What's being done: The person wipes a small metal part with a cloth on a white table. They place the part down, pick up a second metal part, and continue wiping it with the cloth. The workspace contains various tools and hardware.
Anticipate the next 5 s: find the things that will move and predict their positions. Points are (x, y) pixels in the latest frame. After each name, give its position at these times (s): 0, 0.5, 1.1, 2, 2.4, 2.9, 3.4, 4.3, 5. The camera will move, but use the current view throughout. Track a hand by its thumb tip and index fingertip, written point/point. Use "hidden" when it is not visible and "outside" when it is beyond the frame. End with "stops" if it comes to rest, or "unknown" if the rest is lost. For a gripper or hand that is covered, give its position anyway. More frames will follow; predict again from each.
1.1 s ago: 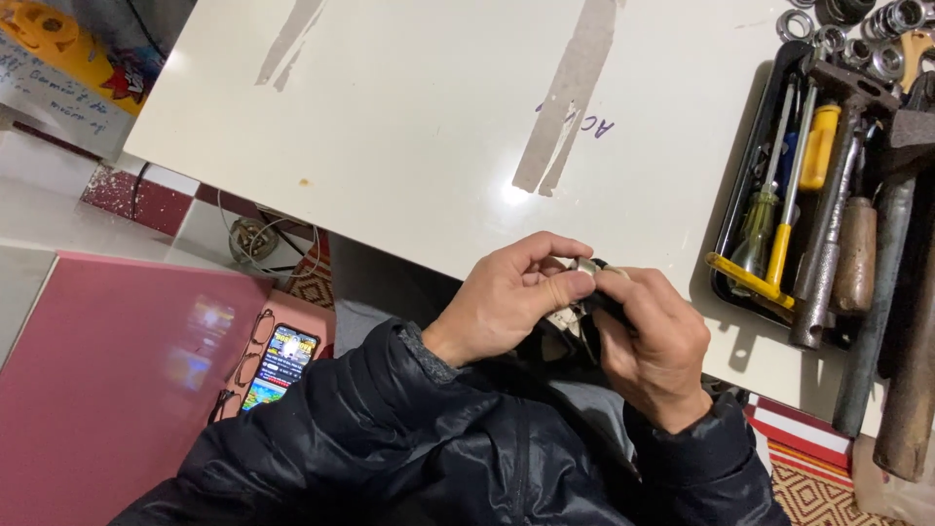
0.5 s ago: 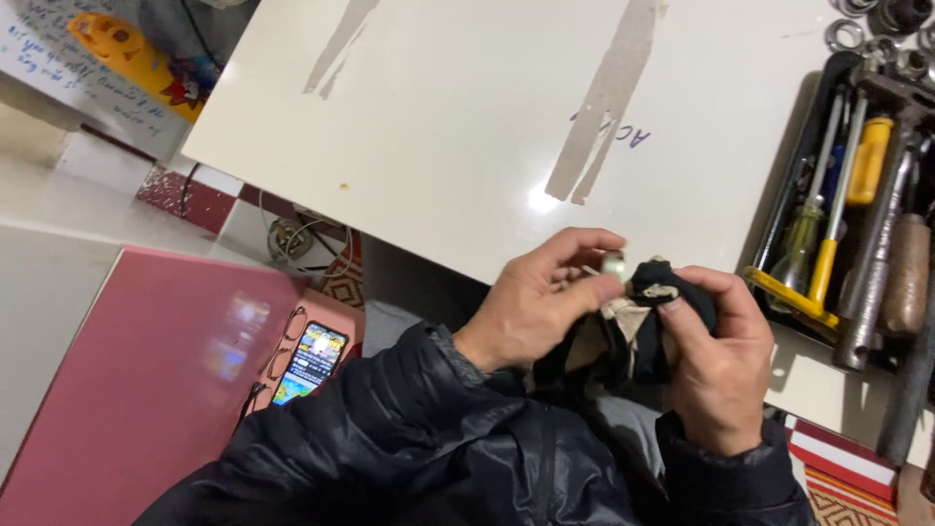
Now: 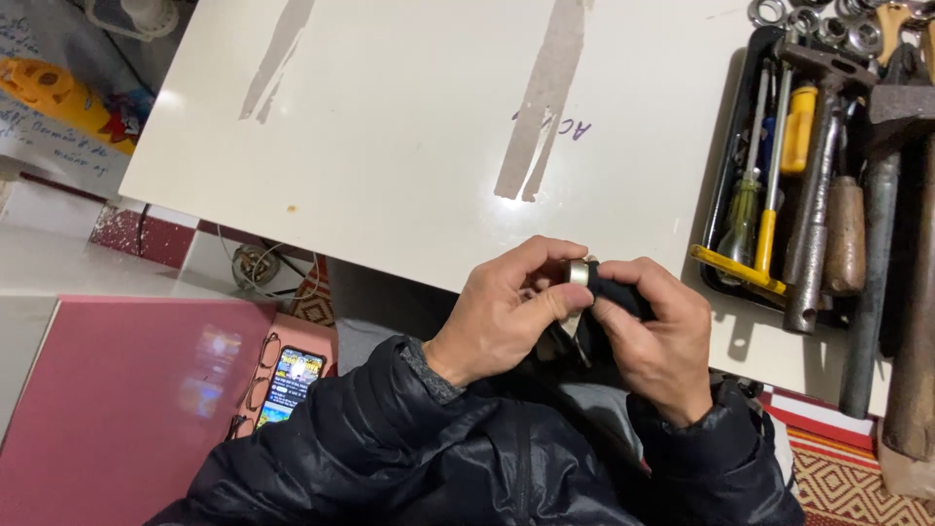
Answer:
small silver metal ring: (580, 273) (564, 258) (582, 291) (585, 277) (579, 263) (589, 285) (590, 264) stops
black and cream patterned cloth: (599, 319) (587, 305) (582, 351) (593, 345) (579, 331) (589, 345) (582, 330) (595, 314) (584, 341)
left hand: (590, 290)/(586, 255) (555, 258)/(566, 246) (597, 309)/(604, 261) (602, 298)/(599, 246) (583, 265)/(589, 238) (595, 303)/(604, 260) (596, 282)/(601, 250) (578, 272)/(589, 278) (585, 292)/(596, 245)
right hand: (592, 291)/(593, 276) (602, 293)/(610, 260) (602, 292)/(585, 275) (609, 286)/(587, 271) (607, 285)/(592, 266) (602, 293)/(584, 279) (604, 298)/(594, 270) (604, 314)/(603, 285) (614, 291)/(603, 275)

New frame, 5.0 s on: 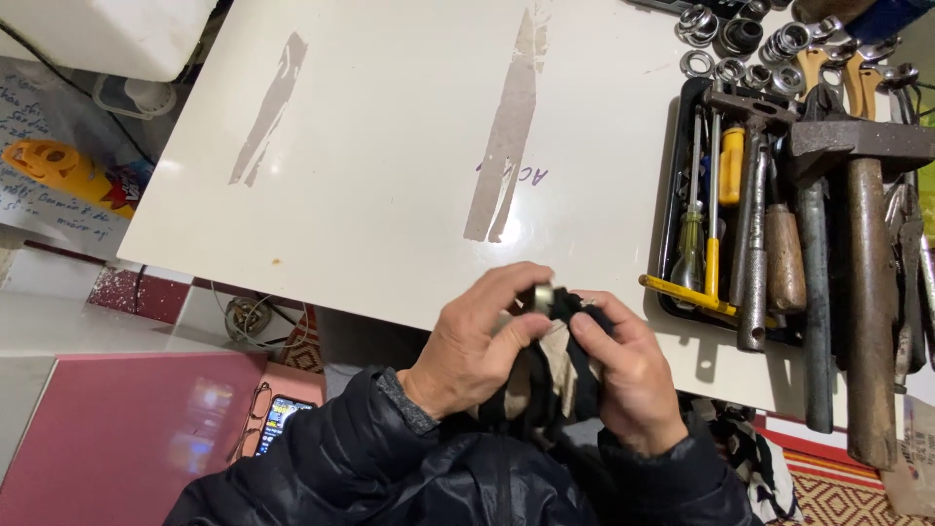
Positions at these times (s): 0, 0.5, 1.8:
small silver metal ring: (542, 298) (544, 298) (539, 279)
black and cream patterned cloth: (552, 365) (555, 330) (548, 351)
left hand: (542, 318)/(548, 275) (538, 299)/(550, 294) (539, 299)/(546, 258)
right hand: (575, 317)/(565, 302) (557, 329)/(549, 306) (570, 314)/(565, 294)

